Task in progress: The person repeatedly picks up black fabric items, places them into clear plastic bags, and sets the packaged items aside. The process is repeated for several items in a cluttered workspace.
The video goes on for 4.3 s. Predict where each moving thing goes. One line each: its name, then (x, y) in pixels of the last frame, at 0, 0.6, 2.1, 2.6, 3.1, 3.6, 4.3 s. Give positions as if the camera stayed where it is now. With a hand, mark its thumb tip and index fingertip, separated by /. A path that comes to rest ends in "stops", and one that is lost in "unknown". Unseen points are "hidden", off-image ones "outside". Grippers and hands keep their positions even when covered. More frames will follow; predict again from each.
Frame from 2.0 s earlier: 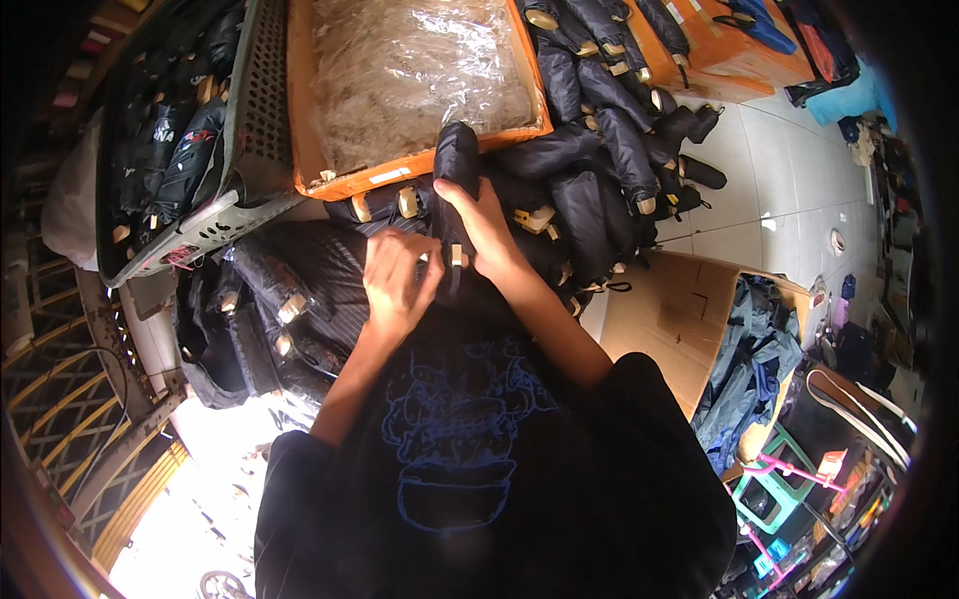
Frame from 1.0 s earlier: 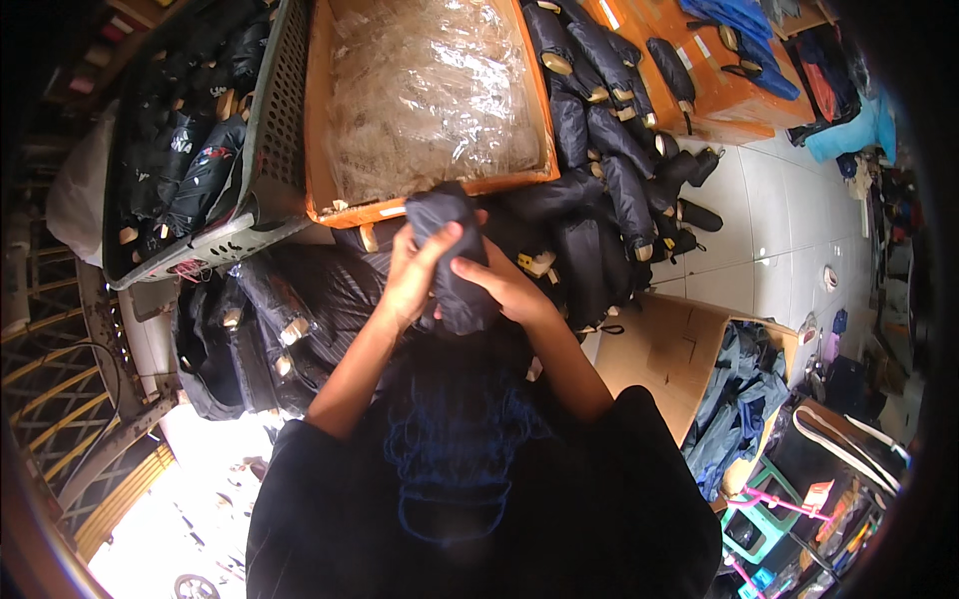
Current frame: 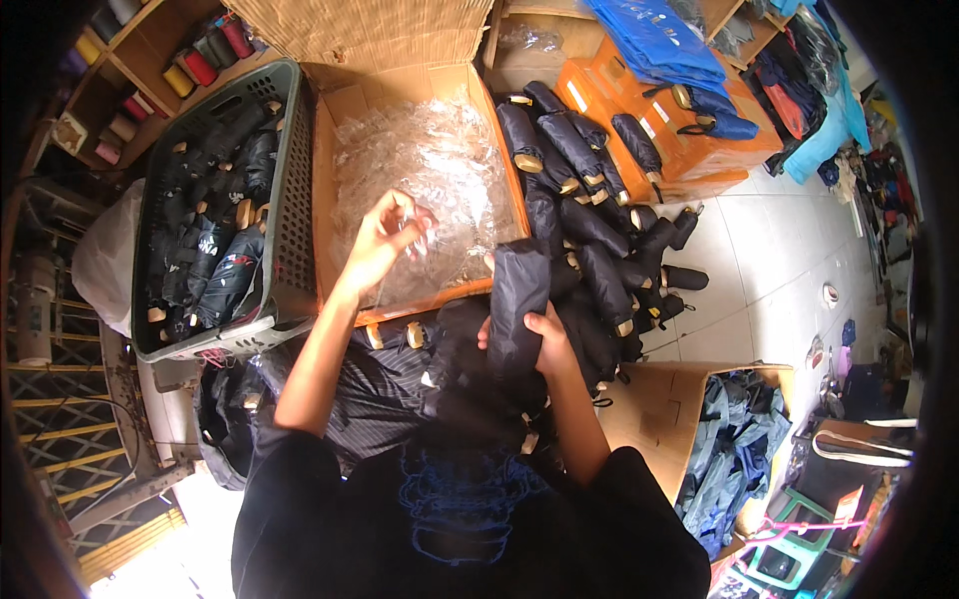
folded umbrella in black fabric sleeve: (517, 307) (488, 321) (493, 341) (503, 367) (501, 364) (494, 379) (494, 371)
clear plastic bag: (424, 247) (410, 317) (431, 331) (450, 321) (436, 326) (461, 322) (450, 322)
left hand: (428, 225)/(415, 220) (426, 267)/(425, 264) (444, 356)/(445, 343) (458, 345)/(454, 342) (449, 337)/(445, 338) (457, 348)/(455, 346) (456, 359)/(454, 355)
right hand: (528, 318)/(495, 293) (496, 341)/(467, 323) (499, 333)/(475, 333) (519, 369)/(483, 358) (508, 365)/(484, 353) (511, 391)/(485, 366) (502, 380)/(496, 323)

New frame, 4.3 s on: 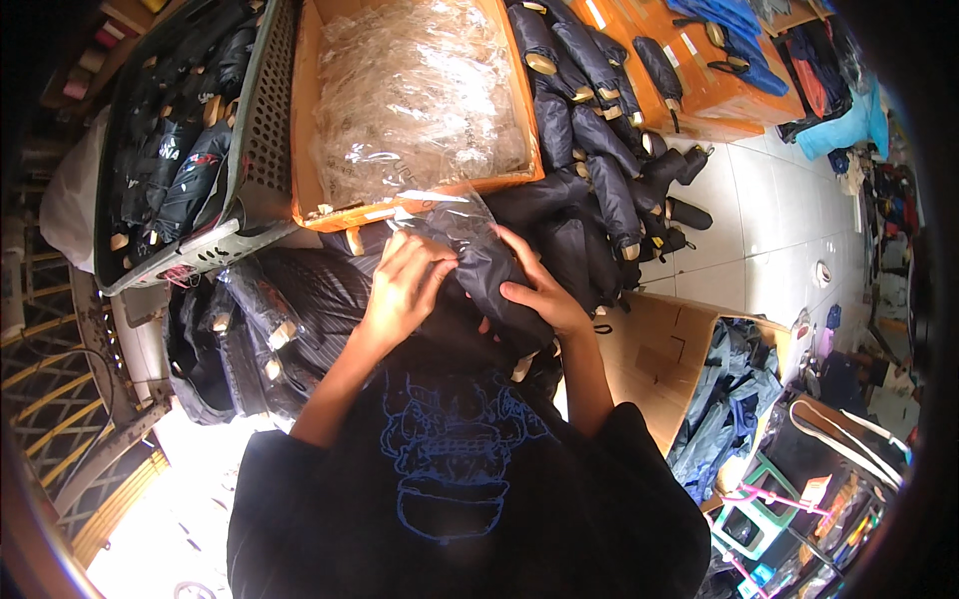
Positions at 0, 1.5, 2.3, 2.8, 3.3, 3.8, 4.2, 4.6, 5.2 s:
folded umbrella in black fabric sleeve: (491, 282) (446, 237) (406, 213) (415, 243) (337, 304) (246, 331) (230, 330) (239, 337) (239, 337)
clear plastic bag: (445, 222) (428, 207) (403, 212) (417, 246) (339, 306) (247, 333) (231, 332) (241, 341) (241, 341)
folded umbrella in black fabric sleeve: hidden hidden hidden hidden hidden (446, 318) (446, 318) (435, 320) (409, 307)
left hand: (450, 265)/(448, 260) (469, 291)/(468, 268) (434, 238)/(418, 220) (440, 275)/(415, 235) (338, 320)/(329, 304) (248, 341)/(227, 333) (241, 337)/(226, 327) (422, 337)/(424, 295) (389, 305)/(369, 263)
right hand: (501, 292)/(496, 228) (476, 274)/(460, 261) (441, 299)/(454, 272) (477, 307)/(457, 253) (380, 323)/(367, 296) (391, 303)/(376, 292) (423, 282)/(417, 268) (433, 337)/(438, 290) (452, 281)/(423, 292)

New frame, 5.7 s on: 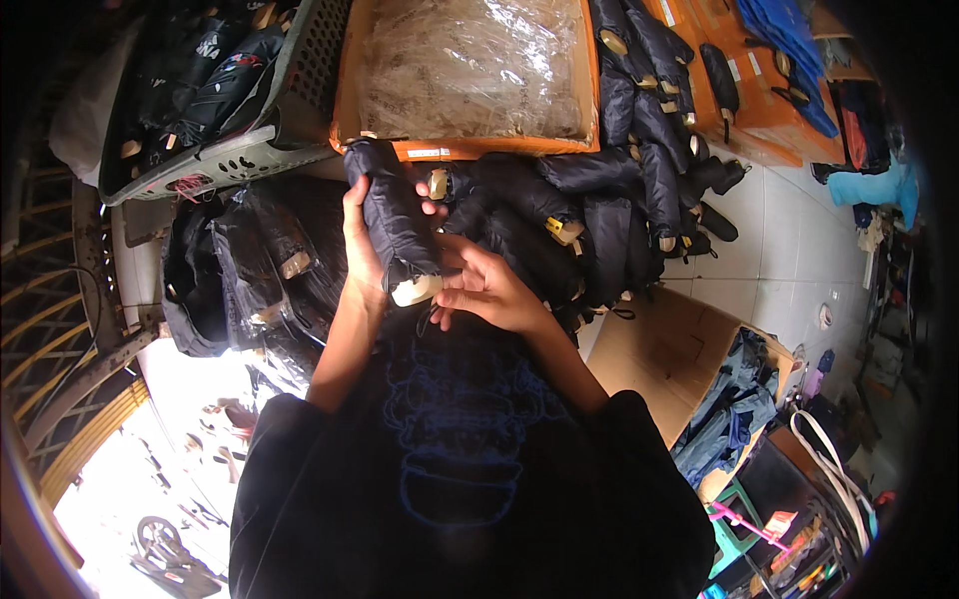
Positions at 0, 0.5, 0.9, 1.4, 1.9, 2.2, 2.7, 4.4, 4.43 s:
folded umbrella in black fabric sleeve: (393, 219) (409, 181) (413, 202) (473, 167) (489, 151) (440, 166) (424, 170) (458, 157) (460, 157)
left hand: (356, 178)/(411, 168) (377, 185)/(443, 163) (395, 219)/(461, 160) (448, 247)/(453, 230) (465, 259)/(458, 243) (430, 175)/(434, 162) (440, 185)/(442, 165) (466, 253)/(470, 228) (466, 252)/(470, 229)
right hand: (436, 289)/(424, 234) (423, 279)/(458, 207) (462, 286)/(444, 212) (463, 250)/(494, 183) (472, 232)/(508, 171) (438, 264)/(484, 183) (441, 273)/(454, 219) (478, 256)/(506, 192) (478, 256)/(506, 191)

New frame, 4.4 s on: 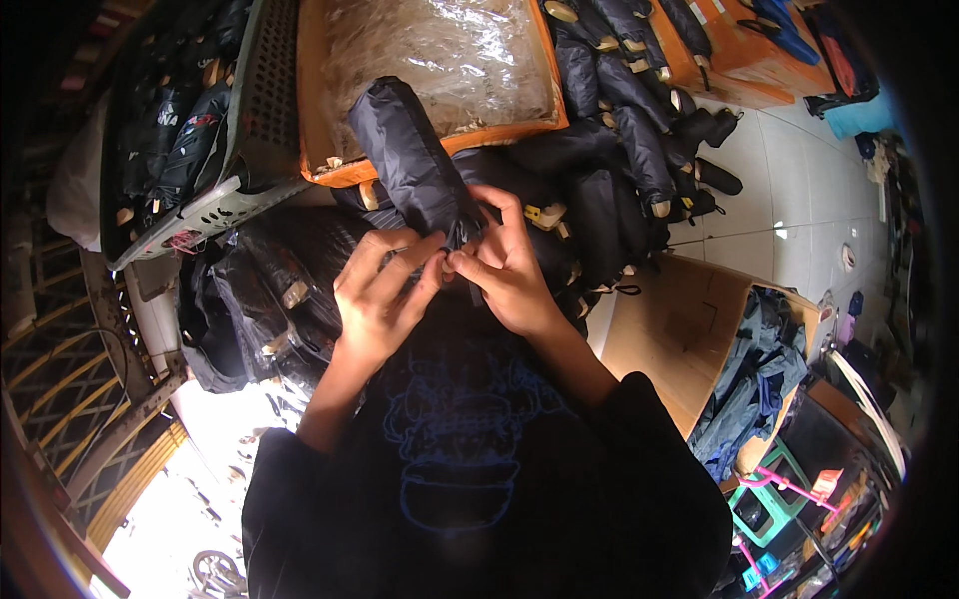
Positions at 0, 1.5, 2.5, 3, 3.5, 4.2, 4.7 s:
folded umbrella in black fabric sleeve: (415, 165) (388, 188) (359, 194) (500, 192) (544, 237) (557, 224) (542, 167)
clear plastic bag: hidden hidden hidden hidden hidden (438, 47) (399, 130)
left hand: (436, 257)/(433, 235) (439, 227)/(434, 200) (359, 257)/(413, 157) (495, 236)/(492, 180) (470, 113)/(494, 80) (428, 36)/(430, 30) (329, 108)/(393, 109)
right hand: (451, 258)/(471, 188) (419, 283)/(432, 207) (398, 278)/(399, 234) (505, 217)/(501, 177) (579, 214)/(546, 195) (597, 206)/(519, 182) (582, 140)/(510, 116)

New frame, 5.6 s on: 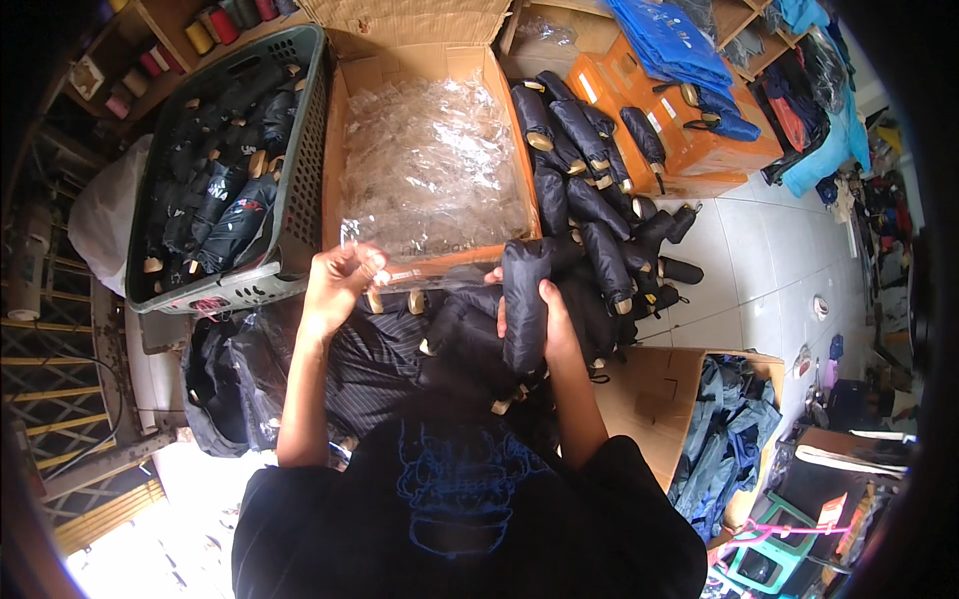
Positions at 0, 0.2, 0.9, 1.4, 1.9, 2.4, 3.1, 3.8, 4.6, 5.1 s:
folded umbrella in black fabric sleeve: (524, 304) (539, 311) (505, 323) (491, 327) (486, 338) (492, 335) (541, 332) (530, 352) (517, 350) (517, 350)
clear plastic bag: (420, 262) (398, 254) (433, 321) (428, 331) (394, 293) (408, 287) (464, 293) (440, 285) (457, 297) (461, 291)
left hand: (374, 255)/(376, 256) (357, 252)/(370, 233) (426, 315)/(427, 318) (415, 292)/(419, 289) (350, 236)/(362, 236) (435, 346)/(436, 316) (419, 346)/(434, 348) (384, 269)/(377, 261) (468, 338)/(456, 309) (464, 328)/(465, 315)
right hand: (550, 278)/(498, 273) (573, 292)/(506, 271) (534, 296)/(466, 293) (506, 303)/(455, 296) (501, 335)/(459, 339) (501, 296)/(459, 306) (574, 305)/(506, 287) (556, 340)/(501, 325) (539, 314)/(485, 314) (538, 312)/(489, 313)

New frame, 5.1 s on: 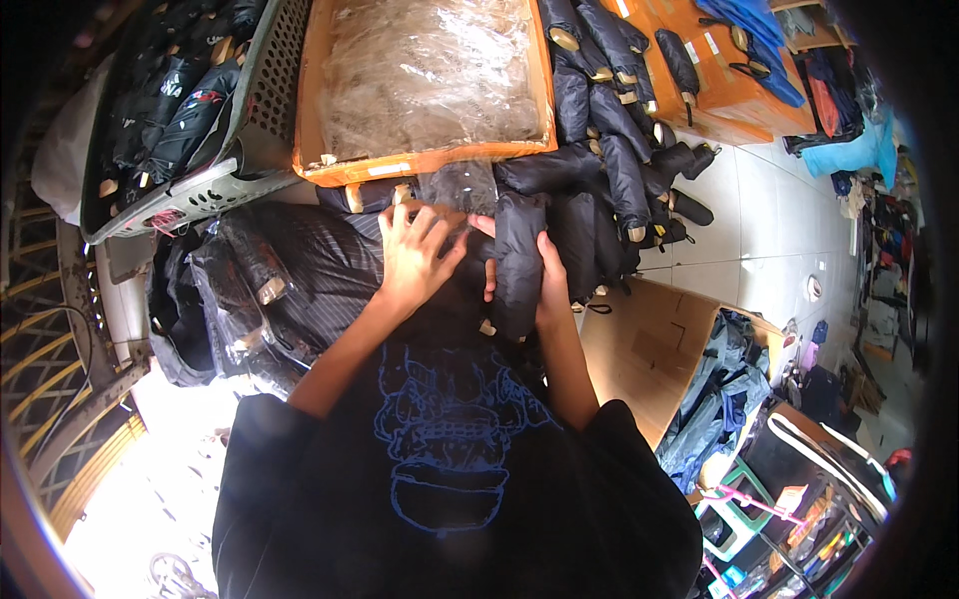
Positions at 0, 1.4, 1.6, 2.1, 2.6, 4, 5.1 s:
folded umbrella in black fabric sleeve: (517, 267) (499, 272) (491, 274) (495, 269) (457, 308) (457, 320) (453, 283)
clear plastic bag: (457, 192) (460, 192) (458, 191) (443, 197) (446, 210) (448, 213) (428, 202)
left hand: (456, 235)/(459, 221) (456, 231)/(456, 223) (453, 244)/(460, 233) (449, 248)/(448, 239) (440, 273)/(432, 259) (434, 279)/(436, 265) (454, 256)/(457, 237)
right hand: (546, 226)/(487, 220) (484, 288)/(494, 221) (482, 292)/(499, 218) (478, 272)/(501, 218) (462, 305)/(481, 256) (456, 313)/(480, 271) (436, 329)/(456, 264)

